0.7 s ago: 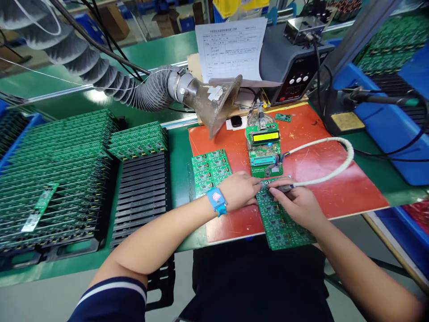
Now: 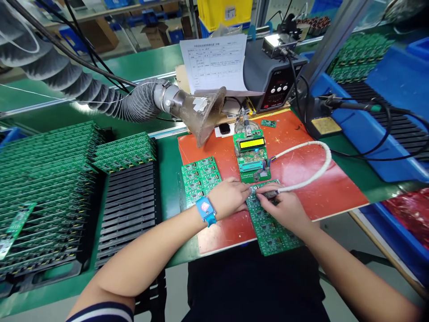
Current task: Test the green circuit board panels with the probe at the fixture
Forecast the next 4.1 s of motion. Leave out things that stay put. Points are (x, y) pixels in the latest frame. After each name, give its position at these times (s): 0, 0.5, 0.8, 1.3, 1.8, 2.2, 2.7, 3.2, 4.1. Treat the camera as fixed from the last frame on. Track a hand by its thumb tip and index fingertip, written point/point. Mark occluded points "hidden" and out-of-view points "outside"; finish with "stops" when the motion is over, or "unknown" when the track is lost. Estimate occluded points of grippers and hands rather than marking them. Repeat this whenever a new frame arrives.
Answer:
test probe with white cable: (271, 193) (272, 195) (273, 195) (272, 194) (273, 194) (273, 194) (273, 195) (273, 194) (266, 183)
left hand: (249, 208)/(252, 192) (249, 209)/(252, 193) (250, 209)/(252, 193) (248, 209)/(251, 193) (248, 209)/(252, 193) (248, 209)/(251, 193) (253, 212)/(241, 189) stops
right hand: (260, 195)/(258, 194) (261, 195)/(258, 195) (261, 195)/(258, 194) (261, 195)/(258, 194) (261, 195)/(258, 194) (261, 195)/(258, 194) (261, 196)/(259, 196) (261, 196)/(259, 195) (255, 184)/(253, 183)

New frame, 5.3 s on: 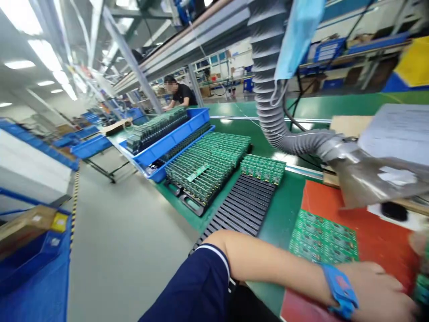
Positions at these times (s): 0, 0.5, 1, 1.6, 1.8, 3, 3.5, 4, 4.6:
green circuit board panel: (323, 243) (323, 243) (323, 243) (323, 243) (323, 243) outside outside (240, 274) (245, 177)

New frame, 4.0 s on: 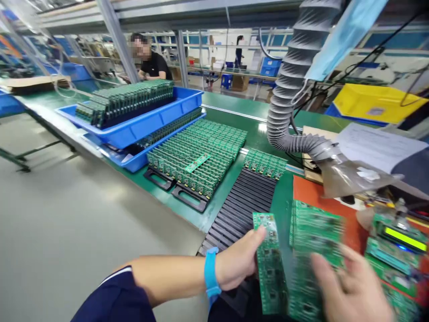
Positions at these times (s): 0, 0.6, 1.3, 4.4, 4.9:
green circuit board panel: (292, 266) (263, 168) (268, 168) (280, 171) (280, 171)
green circuit board panel: (317, 231) (313, 232) (354, 246) hidden hidden
green circuit board panel: hidden hidden hidden outside (419, 258)
left hand: (268, 226)/(287, 231) (253, 175)/(257, 169) (265, 166)/(267, 168) (387, 219)/(361, 216) (396, 236)/(372, 238)
right hand: (304, 257)/(310, 237) (325, 239)/(335, 235) (376, 246)/(368, 238) outside (405, 250)/(373, 243)

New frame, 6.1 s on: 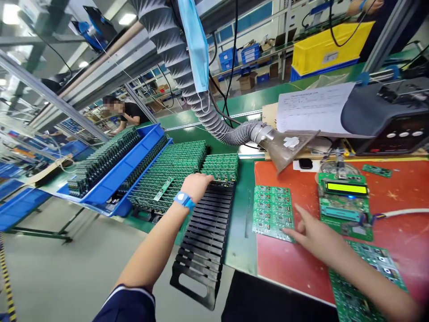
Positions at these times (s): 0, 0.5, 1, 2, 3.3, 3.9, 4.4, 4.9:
green circuit board panel: (273, 212) (275, 211) (295, 212) (299, 233) (217, 186) (217, 188) (214, 188) (214, 188)
left hand: (208, 183)/(212, 183) (213, 178)/(217, 175) (215, 184)/(217, 179) (274, 207)/(281, 212) (212, 187)/(214, 185) (212, 191)/(213, 190) (251, 206)/(248, 201) (273, 207)/(272, 206)
right hand: (284, 225)/(294, 205) (284, 223)/(291, 207) (314, 229)/(312, 213) (325, 226)/(305, 228) (288, 221)/(290, 208) (282, 223)/(289, 207) (290, 214)/(289, 205) (296, 210)/(291, 208)

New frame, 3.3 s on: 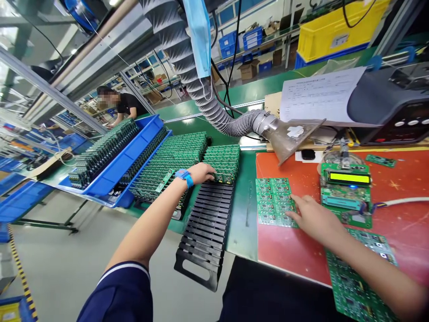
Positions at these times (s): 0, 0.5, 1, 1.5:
green circuit board panel: (276, 202) (276, 202) (278, 200) (282, 209)
left hand: (213, 178)/(215, 176) (214, 182)/(214, 181) (252, 196)/(250, 191) (275, 196)/(273, 196)
right hand: (289, 210)/(291, 198) (282, 212)/(290, 197) (291, 203)/(290, 195) (298, 199)/(293, 198)

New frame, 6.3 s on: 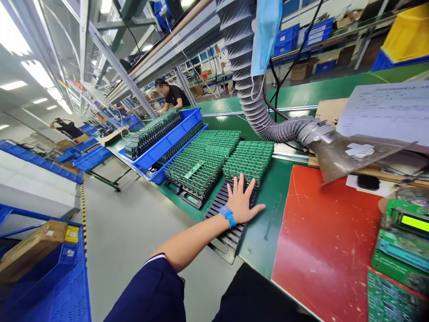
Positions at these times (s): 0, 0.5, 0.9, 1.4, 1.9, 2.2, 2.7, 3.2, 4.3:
green circuit board panel: (395, 301) (395, 301) outside outside outside outside outside outside outside
left hand: (266, 208)/(255, 179) (308, 252)/(314, 211) outside outside outside outside unknown

